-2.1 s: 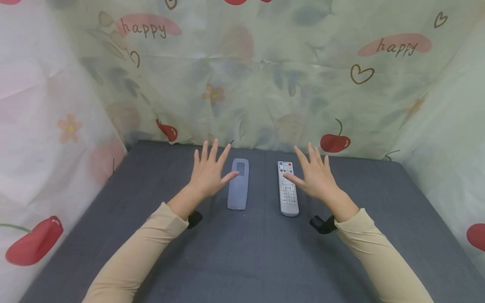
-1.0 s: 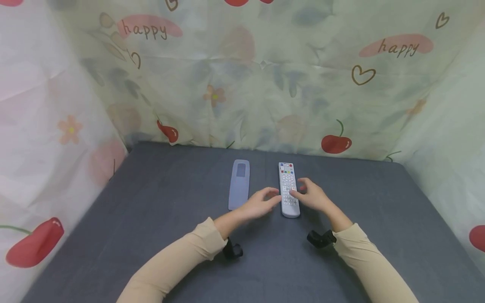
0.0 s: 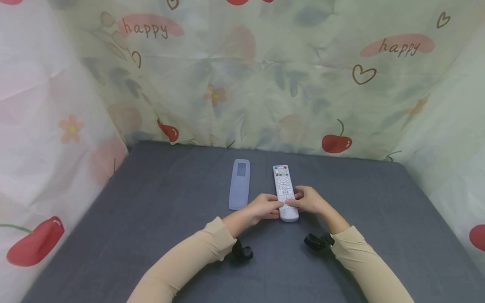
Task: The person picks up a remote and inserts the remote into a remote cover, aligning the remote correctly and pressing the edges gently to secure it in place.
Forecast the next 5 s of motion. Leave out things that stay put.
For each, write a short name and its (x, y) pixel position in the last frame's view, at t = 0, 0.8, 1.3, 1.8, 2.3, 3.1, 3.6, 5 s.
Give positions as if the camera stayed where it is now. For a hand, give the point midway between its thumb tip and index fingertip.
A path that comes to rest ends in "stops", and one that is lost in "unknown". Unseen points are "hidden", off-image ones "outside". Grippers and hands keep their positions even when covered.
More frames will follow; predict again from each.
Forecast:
white remote control: (285, 192) (274, 184) (267, 181) (264, 179) (264, 178) (267, 173) (261, 185) (261, 188)
left hand: (280, 200) (267, 188) (260, 183) (256, 181) (255, 179) (256, 180) (257, 178) (254, 177)
right hand: (288, 194) (278, 188) (271, 185) (267, 183) (267, 182) (269, 179) (268, 183) (266, 181)

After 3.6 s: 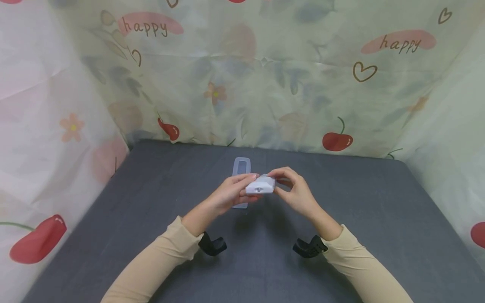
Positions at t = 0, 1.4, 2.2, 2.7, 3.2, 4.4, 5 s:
left hand: (257, 176) (254, 175) (254, 175) (236, 170) (232, 177) (237, 180) (238, 175)

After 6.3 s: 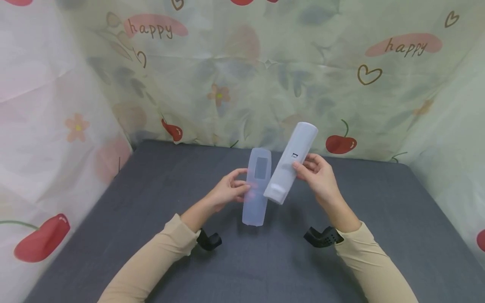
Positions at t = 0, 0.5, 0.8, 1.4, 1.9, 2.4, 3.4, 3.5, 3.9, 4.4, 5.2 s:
white remote control: (291, 162) (299, 154) (301, 153) (302, 153) (298, 154) (299, 154) (291, 157) (290, 156) (287, 156) (282, 159) (277, 164)
translucent silicone remote cover: (257, 187) (260, 192) (261, 192) (263, 189) (264, 188) (263, 189) (262, 197) (262, 197) (260, 198) (259, 202) (257, 206)
right hand: (294, 160) (303, 152) (305, 153) (306, 153) (302, 153) (303, 153) (293, 154) (293, 154) (289, 153) (285, 154) (279, 158)

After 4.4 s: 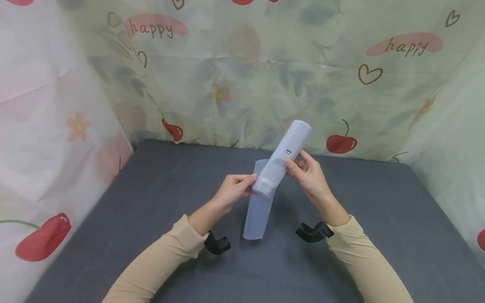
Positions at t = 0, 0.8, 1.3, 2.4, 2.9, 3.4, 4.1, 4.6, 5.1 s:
white remote control: (283, 159) (277, 164) (275, 165) (268, 172) (259, 166) (261, 165) (264, 165) (267, 170) (268, 172)
right hand: (286, 153) (279, 157) (277, 158) (270, 164) (270, 185) (271, 181) (273, 176) (274, 166) (274, 161)

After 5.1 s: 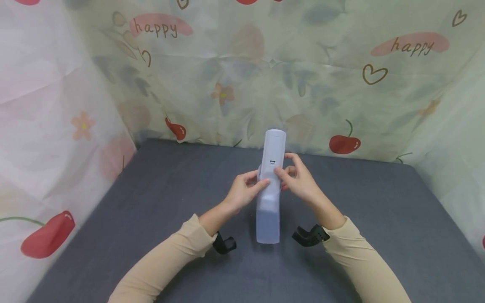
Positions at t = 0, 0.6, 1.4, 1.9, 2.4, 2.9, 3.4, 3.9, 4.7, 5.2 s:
left hand: (267, 174) (261, 179) (260, 172) (258, 163) (260, 160) (264, 159) (266, 158) (268, 163) (261, 173) (262, 174)
right hand: (277, 161) (282, 158) (282, 161) (278, 163) (274, 172) (280, 171) (278, 169) (278, 161) (285, 155) (280, 160)

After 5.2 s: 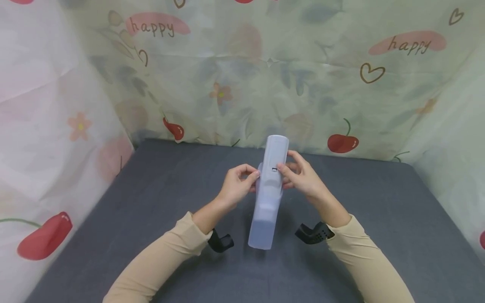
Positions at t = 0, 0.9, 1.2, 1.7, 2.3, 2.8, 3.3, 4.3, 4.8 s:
left hand: (260, 174) (260, 173) (259, 169) (265, 165) (261, 163) (263, 160) (265, 161) (269, 166) (260, 173)
right hand: (278, 159) (274, 164) (273, 161) (271, 166) (273, 182) (276, 176) (278, 173) (276, 161) (281, 159)

